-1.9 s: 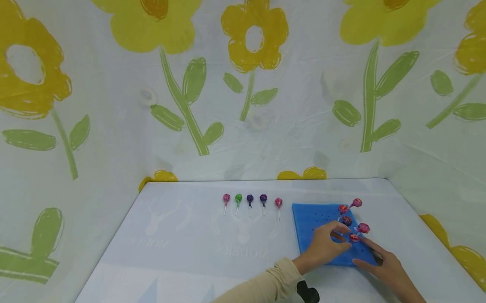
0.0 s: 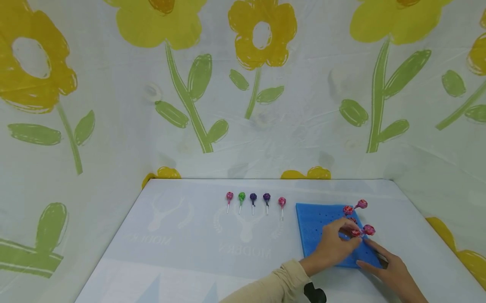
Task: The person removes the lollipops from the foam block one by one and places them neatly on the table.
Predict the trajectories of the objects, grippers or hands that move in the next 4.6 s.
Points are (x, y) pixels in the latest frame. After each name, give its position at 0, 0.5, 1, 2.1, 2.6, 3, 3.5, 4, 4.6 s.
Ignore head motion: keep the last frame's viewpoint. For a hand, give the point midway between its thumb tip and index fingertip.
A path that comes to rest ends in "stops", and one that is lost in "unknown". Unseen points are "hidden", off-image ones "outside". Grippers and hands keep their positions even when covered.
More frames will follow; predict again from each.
purple and red lollipop with green stick: (355, 233) (339, 228) (323, 225) (297, 222) (289, 223) (285, 222) stops
left hand: (360, 235) (344, 230) (328, 226) (299, 221) (292, 223) (286, 223) stops

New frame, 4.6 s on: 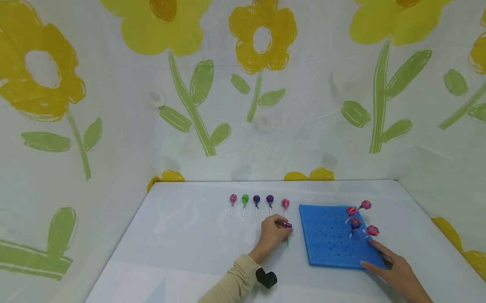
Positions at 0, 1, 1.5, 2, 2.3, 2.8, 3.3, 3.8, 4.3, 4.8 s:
dark purple lollipop with white stick: (355, 224) (355, 224) (355, 224) (355, 224) (355, 224) (358, 224) (360, 226) (357, 219) (344, 219) (332, 220)
left hand: (290, 228) (302, 216) (321, 218) (343, 219) (352, 219) (363, 226) (363, 229) (359, 221) (345, 221) (333, 222)

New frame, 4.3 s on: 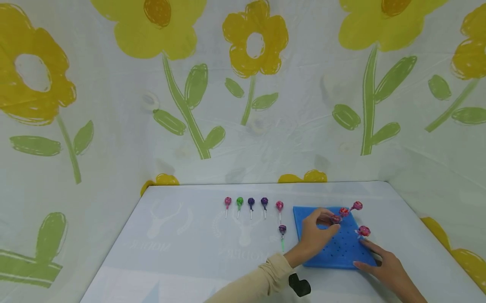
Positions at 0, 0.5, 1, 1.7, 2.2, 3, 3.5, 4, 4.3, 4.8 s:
dark purple lollipop with white stick: (336, 220) (325, 221) (315, 222) (300, 221) (288, 221) (272, 222) (268, 225) stops
left hand: (337, 221) (326, 222) (315, 223) (300, 221) (289, 220) (272, 222) (268, 225) stops

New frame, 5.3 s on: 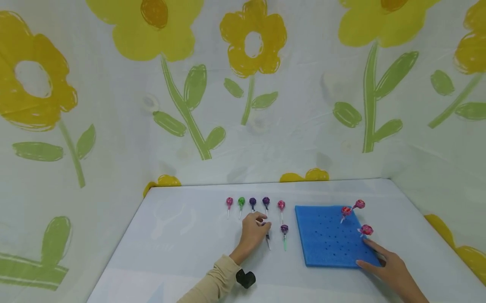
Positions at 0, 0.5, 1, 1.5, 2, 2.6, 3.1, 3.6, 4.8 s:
red-pink lollipop with white stick: (345, 211) (345, 211) (345, 211) (345, 211) (345, 211) (345, 211) (345, 211) (346, 210) (329, 203)
left hand: (268, 222) (274, 215) (290, 212) (305, 212) (319, 208) (333, 208) (343, 209) (350, 208) (332, 202)

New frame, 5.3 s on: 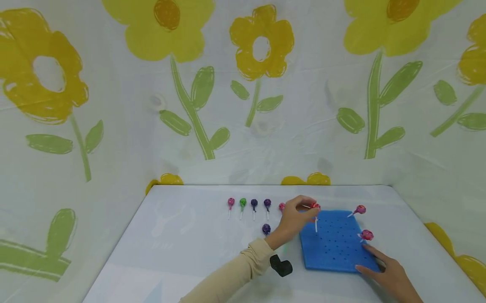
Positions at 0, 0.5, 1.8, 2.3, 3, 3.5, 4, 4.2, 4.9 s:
red-pink lollipop with white stick: (316, 207) (294, 211) (256, 222) (253, 228) stops
left hand: (317, 207) (295, 210) (256, 218) (254, 225) (254, 227) (252, 227) (260, 218) (271, 216) (308, 215)

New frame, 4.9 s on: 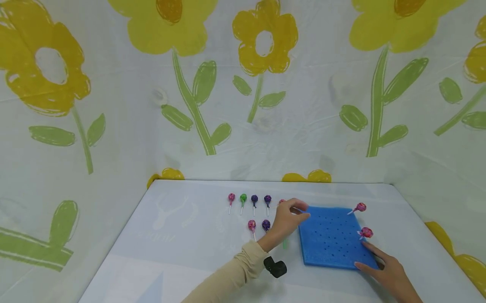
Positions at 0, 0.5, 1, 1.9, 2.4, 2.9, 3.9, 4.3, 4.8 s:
pink lollipop with white stick: (366, 232) (366, 232) (366, 232) (369, 233) (367, 224) (353, 215) (316, 219) (297, 218) (275, 216)
left hand: (308, 212) (332, 215) (356, 223) (372, 236) (372, 226) (359, 216) (320, 220) (301, 220) (278, 216)

